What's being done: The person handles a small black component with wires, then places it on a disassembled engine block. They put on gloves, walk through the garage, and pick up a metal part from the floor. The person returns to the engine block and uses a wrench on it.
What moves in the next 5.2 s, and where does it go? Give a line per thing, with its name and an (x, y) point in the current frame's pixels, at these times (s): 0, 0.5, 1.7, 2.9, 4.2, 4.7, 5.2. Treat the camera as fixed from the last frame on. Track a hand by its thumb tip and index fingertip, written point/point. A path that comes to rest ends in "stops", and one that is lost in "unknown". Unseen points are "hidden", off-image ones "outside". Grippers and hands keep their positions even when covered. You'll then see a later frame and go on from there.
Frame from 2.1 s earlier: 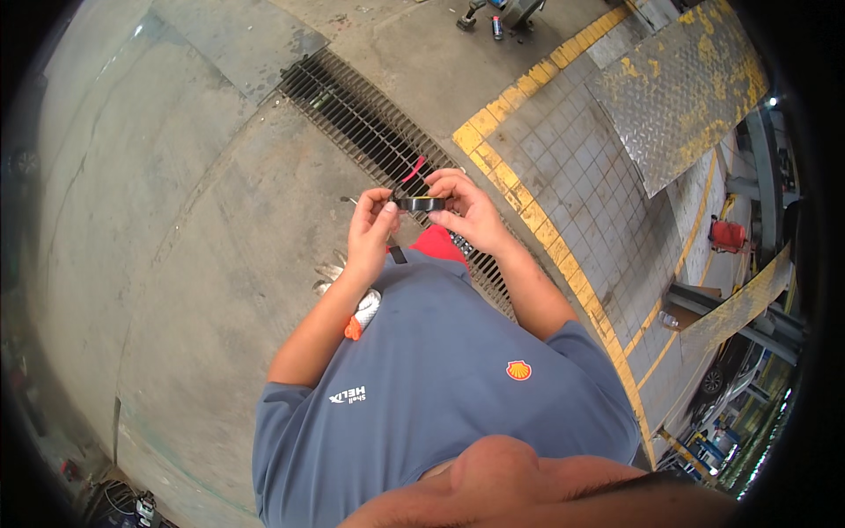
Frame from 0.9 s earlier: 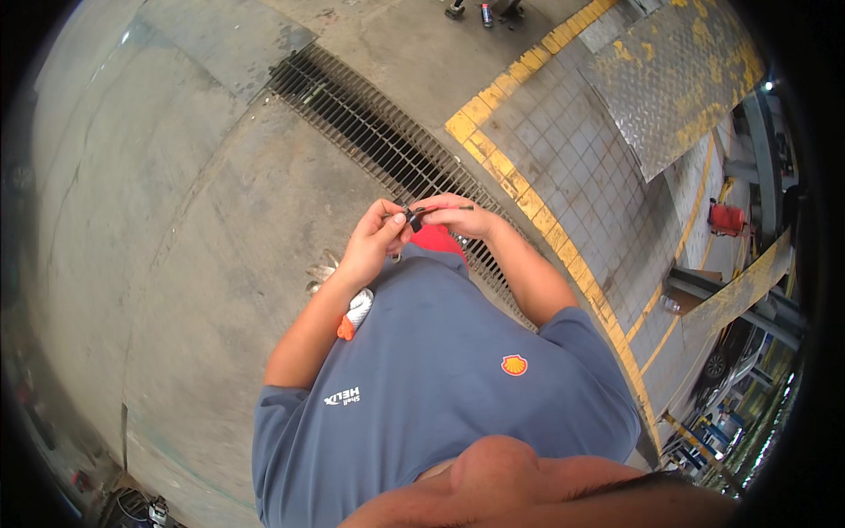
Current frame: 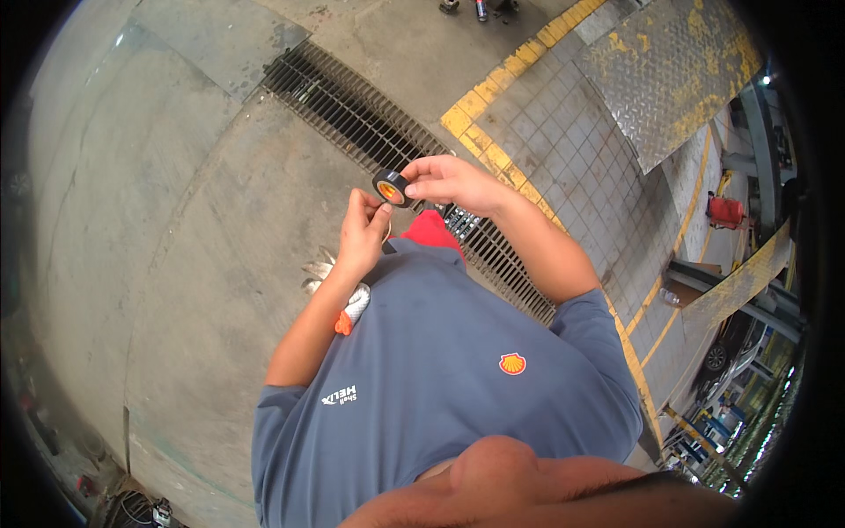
black electrical tape roll: (392, 187) (407, 208) (405, 179) (395, 191) (501, 121) (469, 45) outside
red and white wire with black connector: (387, 219) (395, 201) (399, 212) (399, 213) (476, 115) (454, 47) outside
left hand: (387, 206)/(377, 207) (383, 196)/(388, 195) (392, 203)/(390, 206) (395, 203)/(387, 202) (472, 114)/(472, 112) (449, 41)/(452, 45) outside
right hand: (407, 192)/(397, 187) (418, 230)/(414, 218) (430, 175)/(411, 173) (406, 219)/(402, 197) (509, 132)/(510, 121) (468, 55)/(474, 47) outside

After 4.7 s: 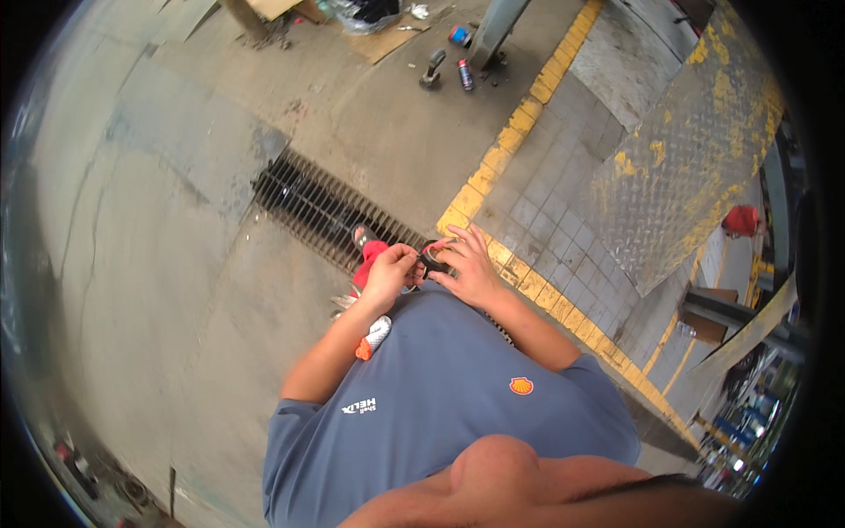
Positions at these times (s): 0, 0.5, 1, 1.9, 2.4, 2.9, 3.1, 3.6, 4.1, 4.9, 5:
black electrical tape roll: (436, 257) (393, 105) outside outside outside outside outside outside hidden hidden hidden
red and white wire with black connector: (420, 260) (380, 131) (401, 18) outside outside outside outside outside outside outside outside
left hand: (414, 251)/(418, 256) (377, 118)/(382, 125) (398, 13)/(403, 19) outside outside outside outside outside outside outside outside
right hand: (435, 274)/(441, 259) (390, 114)/(397, 111) outside/(412, 3) outside outside outside outside outside outside outside outside

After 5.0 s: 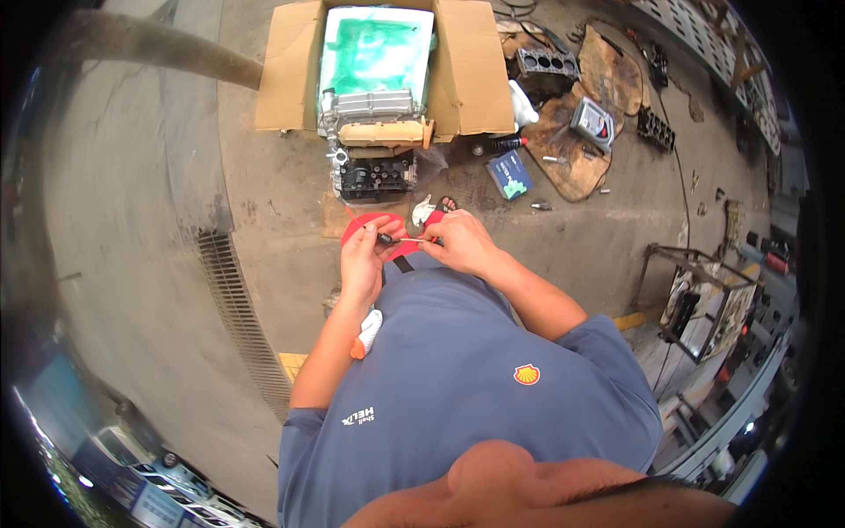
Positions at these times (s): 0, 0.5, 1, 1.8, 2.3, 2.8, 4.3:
black electrical tape roll: hidden (413, 271) hidden hidden hidden (421, 261) (421, 182)
red and white wire with black connector: (399, 239) (367, 261) (344, 279) (392, 219) (430, 251) (439, 259) (448, 211)
left hand: (368, 222)/(386, 219) (340, 248)/(359, 241) (325, 272)/(344, 263) (383, 224)/(392, 217) (431, 254)/(438, 249) (436, 273)/(446, 271) (465, 256)/(470, 251)
right hand: (424, 247)/(432, 241) (398, 284)/(404, 274) (353, 292)/(355, 284) (406, 236)/(414, 232) (448, 253)/(450, 259) (417, 252)/(418, 263) (416, 173)/(415, 174)

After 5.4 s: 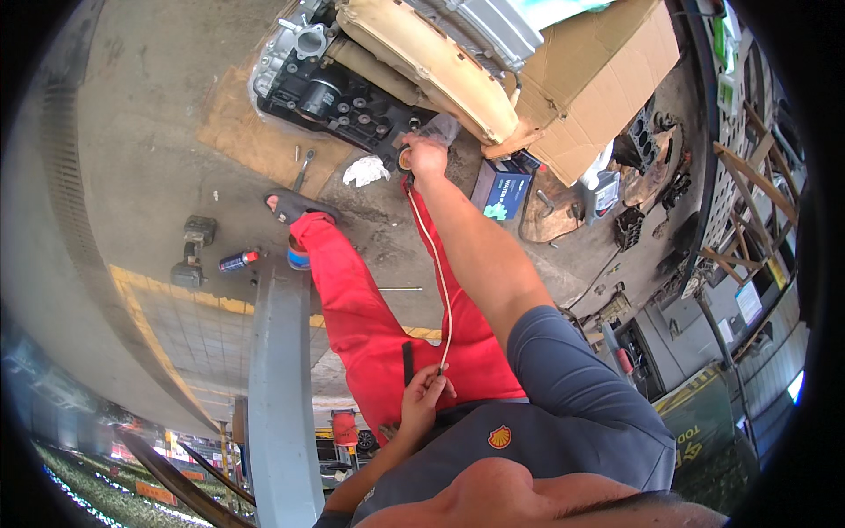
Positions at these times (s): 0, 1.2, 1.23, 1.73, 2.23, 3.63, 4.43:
black electrical tape roll: (407, 158) (402, 159) (401, 159) (400, 158) (404, 158) (432, 312) (481, 245)
red and white wire with black connector: (442, 275) (423, 270) (423, 270) (413, 268) (414, 271) (420, 260) (433, 219)
left hand: (440, 378)/(446, 365) (435, 378)/(441, 367) (434, 378)/(440, 367) (423, 381)/(429, 369) (416, 383)/(422, 371) (424, 368)/(426, 352) (428, 384)/(436, 374)
right hand: (408, 137)/(402, 141) (407, 136)/(403, 139) (407, 137)/(402, 139) (408, 137)/(402, 141) (409, 136)/(403, 140) (432, 287)/(414, 302) (476, 239)/(478, 238)

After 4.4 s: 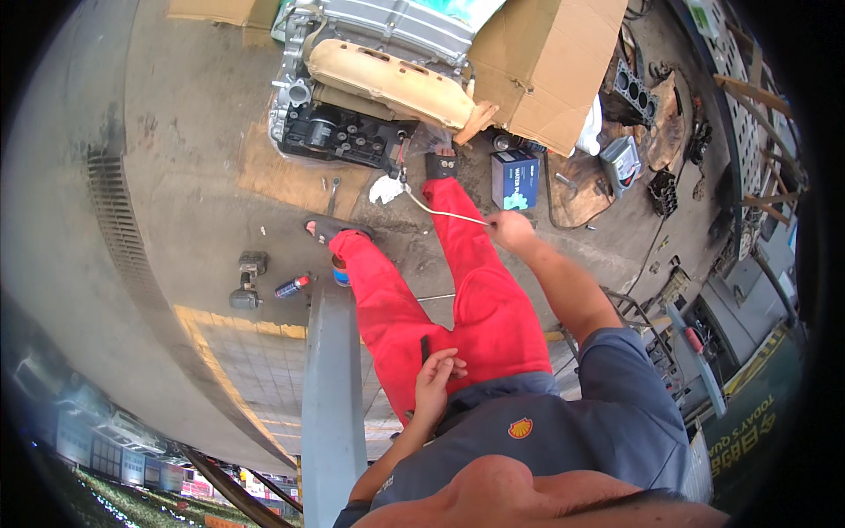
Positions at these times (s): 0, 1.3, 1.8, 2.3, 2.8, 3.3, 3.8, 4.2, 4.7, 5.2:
black electrical tape roll: (491, 227) hidden (473, 230) (517, 228) (478, 275) (473, 286) (462, 258) (453, 236) (436, 241) (419, 244)
red and white wire with black connector: (440, 213) (343, 190) stops
white work gloves with orange cuffs: hidden hidden hidden hidden (432, 463) (507, 337) (562, 193) (534, 112) stops
left hand: (449, 359)/(457, 350) (425, 370)/(434, 362) (421, 374)/(431, 363) (453, 365)/(460, 353) (415, 400)/(420, 393) (426, 469)/(435, 460) (531, 166)/(519, 147) (433, 238)/(432, 229) (427, 246)/(423, 242) (408, 244)/(407, 244)
right hand: (484, 223)/(488, 222) (357, 171)/(359, 163) (465, 235)/(469, 218) (506, 235)/(513, 225) (475, 281)/(475, 269) (470, 290)/(469, 280) (477, 286)/(478, 272) (455, 252)/(455, 233) (438, 256)/(436, 237) (426, 259)/(425, 243)

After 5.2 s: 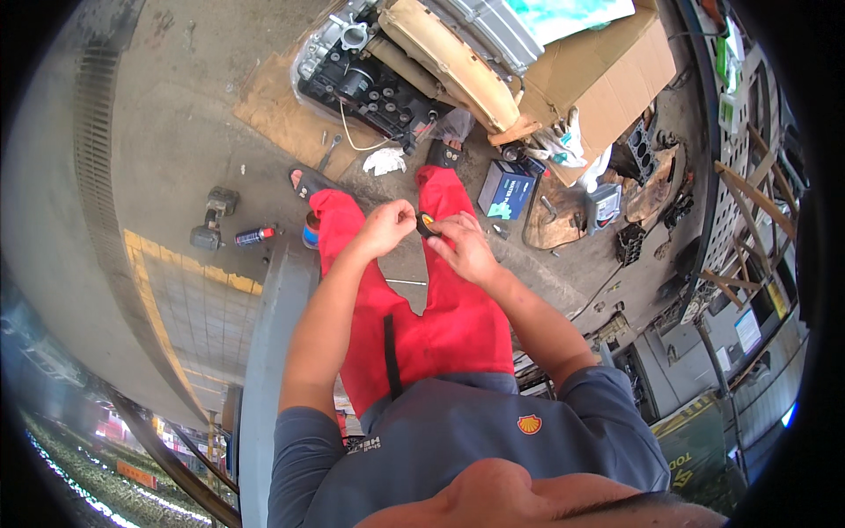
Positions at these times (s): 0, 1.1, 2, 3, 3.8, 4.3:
black electrical tape roll: (428, 226) (405, 149) (411, 132) (419, 130) (427, 146) (422, 156)
left hand: (414, 223)/(412, 222) (397, 134)/(393, 132) (409, 148)/(407, 144) (419, 150)/(414, 145) (408, 143)/(409, 134) (418, 140)/(413, 143)
right hand: (433, 243)/(435, 227) (399, 158)/(406, 159) (418, 147)/(413, 131) (412, 123)/(427, 121) (425, 157)/(435, 142) (422, 171)/(432, 153)

